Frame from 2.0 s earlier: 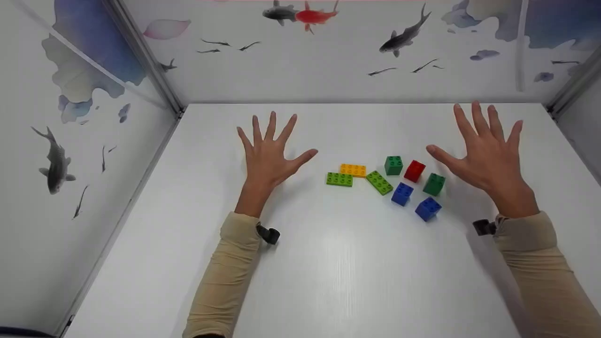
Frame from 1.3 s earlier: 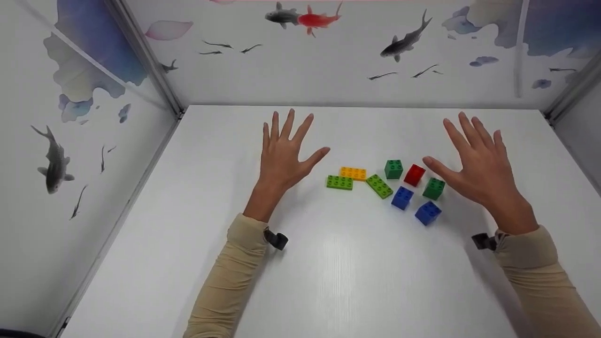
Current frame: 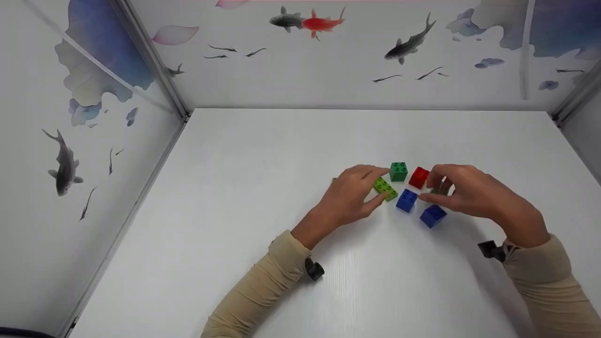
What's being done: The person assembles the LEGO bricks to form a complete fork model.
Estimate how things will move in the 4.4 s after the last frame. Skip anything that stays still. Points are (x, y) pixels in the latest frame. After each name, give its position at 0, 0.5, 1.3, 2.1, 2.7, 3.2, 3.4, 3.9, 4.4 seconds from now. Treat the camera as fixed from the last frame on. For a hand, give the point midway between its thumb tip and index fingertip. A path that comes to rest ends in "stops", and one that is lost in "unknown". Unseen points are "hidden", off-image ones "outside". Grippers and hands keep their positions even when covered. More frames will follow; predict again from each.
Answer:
blue square brick: (407, 201) (407, 201) (405, 201) (394, 203) (379, 206) (373, 210) stops
blue square brick: (433, 216) (433, 216) (428, 211) (420, 194) (401, 190) (385, 197) (383, 197) stops
left hand: (391, 184) (413, 199) (407, 199) (398, 202) (382, 205) (376, 207) stops
right hand: (428, 196) (428, 215) (427, 214) (423, 198) (405, 194) (389, 201) (387, 200) (382, 203) (382, 203)

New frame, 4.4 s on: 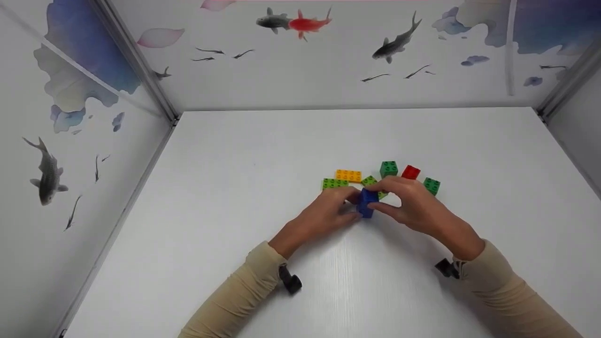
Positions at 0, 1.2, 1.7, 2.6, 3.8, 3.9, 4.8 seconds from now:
blue square brick: (365, 210) (365, 211) (365, 210) (361, 201) (308, 169) stops
blue square brick: (369, 198) (368, 199) (368, 198) (363, 189) (308, 157) stops
left hand: (365, 208) (365, 209) (365, 209) (360, 199) (311, 169) (311, 165) (339, 186)
right hand: (373, 202) (370, 202) (371, 203) (376, 188) (384, 201) stops

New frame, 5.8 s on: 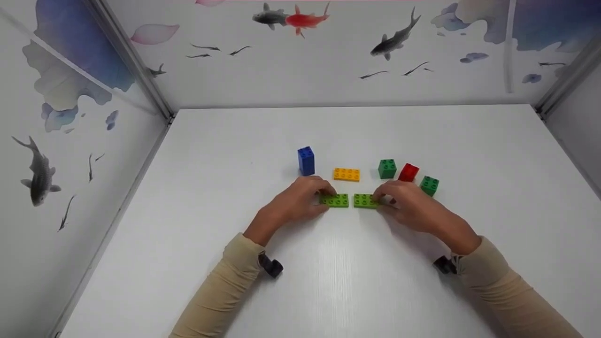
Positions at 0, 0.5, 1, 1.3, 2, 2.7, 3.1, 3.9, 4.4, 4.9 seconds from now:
dark green square brick: (429, 185) (429, 185) (429, 185) (429, 185) (429, 185) (429, 185) (428, 185) (427, 186) (419, 188) (403, 192)
right hand: (379, 207) (374, 212) (372, 214) (371, 214) (396, 182) (424, 181) (424, 186) (425, 187) (418, 189) (403, 193)

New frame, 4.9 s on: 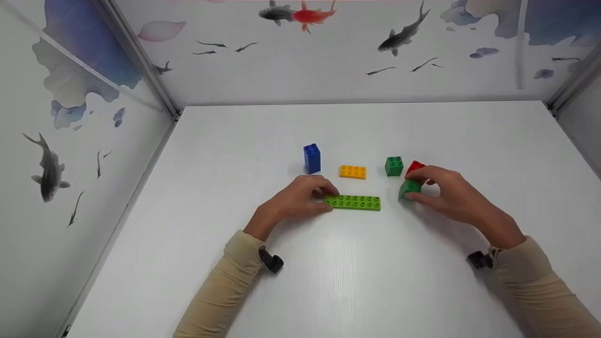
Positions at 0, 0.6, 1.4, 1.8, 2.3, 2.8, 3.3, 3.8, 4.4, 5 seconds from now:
dark green square brick: (410, 190) (393, 192) (379, 197) stops
right hand: (410, 191) (394, 194) (380, 199) (377, 199) (376, 199) (374, 200) (374, 199) (373, 201) (401, 172) (419, 172)

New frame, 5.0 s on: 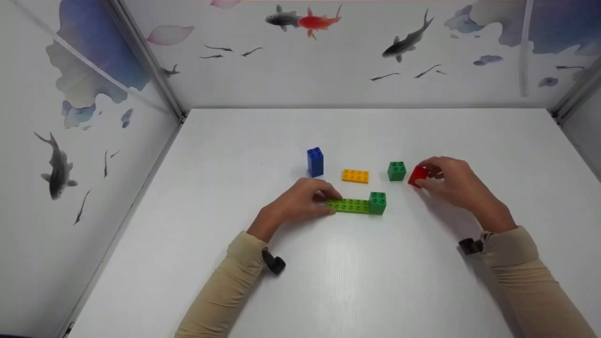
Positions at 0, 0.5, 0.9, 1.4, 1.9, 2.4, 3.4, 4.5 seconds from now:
red square brick: (418, 176) (419, 169) (416, 162) (404, 160) (389, 168) (375, 176) (359, 198) (356, 200)
right hand: (421, 177) (423, 171) (418, 165) (408, 162) (393, 170) (380, 180) (363, 201) (360, 203)

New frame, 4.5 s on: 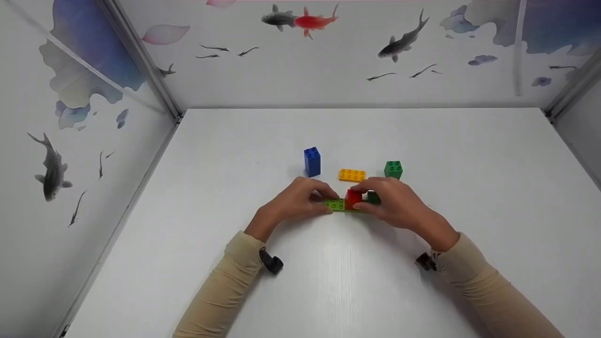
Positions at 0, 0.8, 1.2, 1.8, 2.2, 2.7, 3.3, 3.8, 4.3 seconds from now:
dark green square brick: (393, 169) (393, 169) (393, 169) (393, 169) (393, 169) (394, 172) (386, 169) (371, 168) (357, 172)
right hand: (357, 202) (356, 204) (355, 203) (371, 179) (390, 172) (395, 172) (389, 169) (376, 169) (361, 174)

